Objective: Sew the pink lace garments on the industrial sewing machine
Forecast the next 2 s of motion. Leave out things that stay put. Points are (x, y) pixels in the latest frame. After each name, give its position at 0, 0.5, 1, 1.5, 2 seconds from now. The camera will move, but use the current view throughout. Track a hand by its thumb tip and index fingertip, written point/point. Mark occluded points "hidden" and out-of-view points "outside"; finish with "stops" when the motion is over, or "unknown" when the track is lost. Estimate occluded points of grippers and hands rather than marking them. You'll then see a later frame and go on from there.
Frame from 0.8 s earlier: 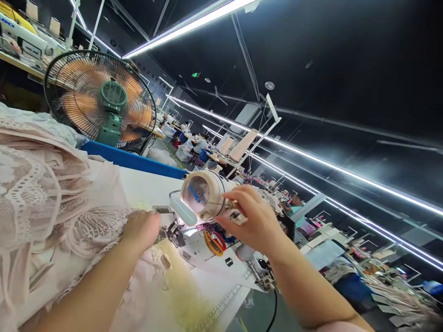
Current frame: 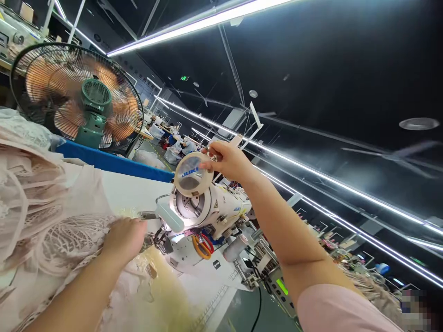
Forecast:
round JUKI machine cover: (192, 174) (185, 159) stops
small metal scissors: (210, 155) (195, 132) (209, 202) (190, 225) (164, 224)
right hand: (198, 163)/(207, 159) (190, 132)/(194, 136) (214, 206)/(221, 193) (191, 201)/(198, 202) (191, 200)/(189, 207)

